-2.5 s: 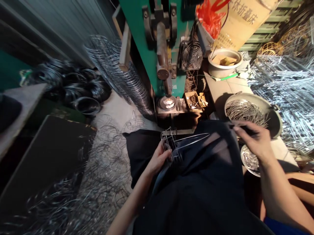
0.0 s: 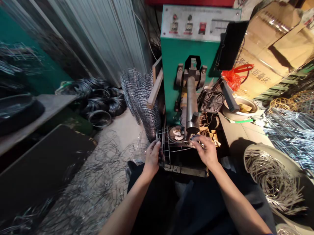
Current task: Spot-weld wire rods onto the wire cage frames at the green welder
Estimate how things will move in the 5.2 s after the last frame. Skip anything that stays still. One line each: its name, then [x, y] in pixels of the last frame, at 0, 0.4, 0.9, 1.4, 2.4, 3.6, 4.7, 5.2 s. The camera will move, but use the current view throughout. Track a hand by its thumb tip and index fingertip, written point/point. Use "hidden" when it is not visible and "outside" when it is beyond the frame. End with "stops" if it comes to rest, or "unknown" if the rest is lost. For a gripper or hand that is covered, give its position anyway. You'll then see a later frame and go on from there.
wire cage frame: [173, 144] [163, 151] hidden hidden hidden hidden hidden hidden
wire cage frame: hidden hidden hidden hidden [196, 195] [180, 170] [186, 153] [186, 143]
curved wire rod: hidden hidden hidden hidden hidden [212, 170] [194, 151] [192, 144]
left hand: [161, 141]/[161, 142] [147, 148]/[148, 145] unknown
right hand: [194, 141]/[192, 143] [212, 146]/[211, 147] [240, 167]/[237, 166] [259, 182]/[261, 188] [257, 179]/[259, 180] [237, 163]/[238, 171] [206, 148]/[216, 154] [205, 141]/[215, 147]

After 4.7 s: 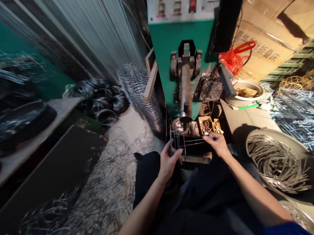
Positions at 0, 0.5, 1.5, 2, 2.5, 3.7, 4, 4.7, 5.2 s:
wire cage frame: [184, 142] [184, 133] [185, 133] [183, 137] [182, 141] [186, 143] [186, 141] [187, 139] [193, 177]
curved wire rod: hidden hidden hidden hidden [288, 143] [197, 137] [197, 136] [197, 135] hidden
left hand: [181, 150]/[172, 138] [181, 141]/[173, 131] [182, 137]/[177, 133] unknown
right hand: [204, 137]/[215, 142] [202, 130]/[213, 136] [214, 128]/[216, 130] [254, 162]/[258, 163] [308, 144]/[300, 152] [209, 134]/[219, 141] [209, 133]/[219, 140] [208, 128]/[217, 135] [214, 161]/[214, 160]

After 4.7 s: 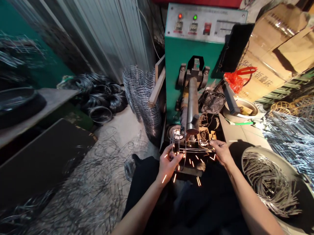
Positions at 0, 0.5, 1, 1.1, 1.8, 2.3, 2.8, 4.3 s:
wire cage frame: [187, 149] [192, 192] [181, 178] [182, 169] [184, 152] [186, 150] [187, 149] [188, 145]
left hand: [181, 153]/[175, 144] [164, 191]/[159, 157] [169, 192]/[168, 182] [170, 180]/[169, 171] [174, 161]/[171, 151] [176, 158]/[172, 146] [177, 155]/[174, 145] [179, 147]/[176, 140]
right hand: [210, 141]/[217, 149] [213, 176]/[212, 175] [210, 173]/[209, 173] [212, 166]/[210, 166] [205, 146]/[214, 152] [203, 143]/[213, 149] [205, 141]/[213, 147] [204, 140]/[209, 146]

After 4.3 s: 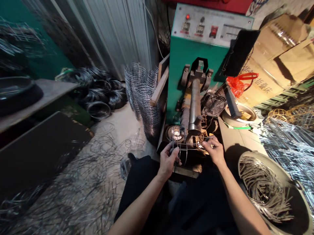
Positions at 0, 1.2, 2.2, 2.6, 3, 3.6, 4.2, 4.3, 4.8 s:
wire cage frame: [187, 146] [187, 215] [189, 209] [188, 200] [189, 197] [190, 196] [191, 198] [190, 195] [188, 192]
left hand: [178, 148]/[176, 141] [176, 173]/[178, 167] [178, 159]/[181, 157] [176, 150]/[178, 151] [174, 147]/[177, 149] [174, 146]/[176, 149] stops
right hand: [203, 142]/[208, 149] [189, 174]/[189, 169] [200, 161]/[197, 155] [198, 153]/[196, 148] [198, 150]/[195, 146] [198, 149]/[195, 145] [198, 148]/[194, 144] [198, 148]/[194, 144] [197, 148]/[194, 147]

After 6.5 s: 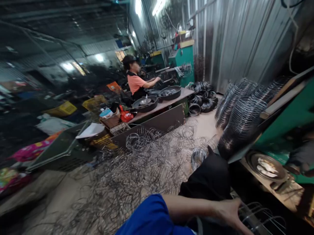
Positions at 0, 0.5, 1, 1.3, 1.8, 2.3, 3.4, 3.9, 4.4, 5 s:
wire cage frame: hidden [262, 216] [280, 194] [280, 190] [274, 174] [274, 163] [277, 158] [265, 161] [269, 169] [258, 222]

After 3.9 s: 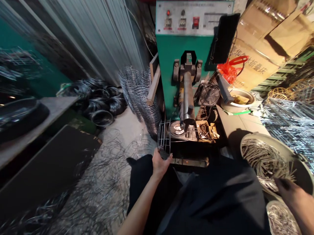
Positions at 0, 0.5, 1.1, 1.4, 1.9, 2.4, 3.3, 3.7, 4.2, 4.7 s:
wire cage frame: [172, 137] [175, 143] [188, 188] [184, 178] [181, 166] [181, 160] [182, 156] [179, 149] [175, 143] [173, 140]
left hand: [171, 154]/[163, 149] [172, 160]/[164, 156] [176, 212]/[174, 200] [173, 193]/[174, 185] [170, 167]/[169, 164] [172, 160]/[173, 159] [174, 157]/[174, 156] [170, 152]/[171, 152] [164, 144]/[166, 144] [162, 141]/[164, 141]

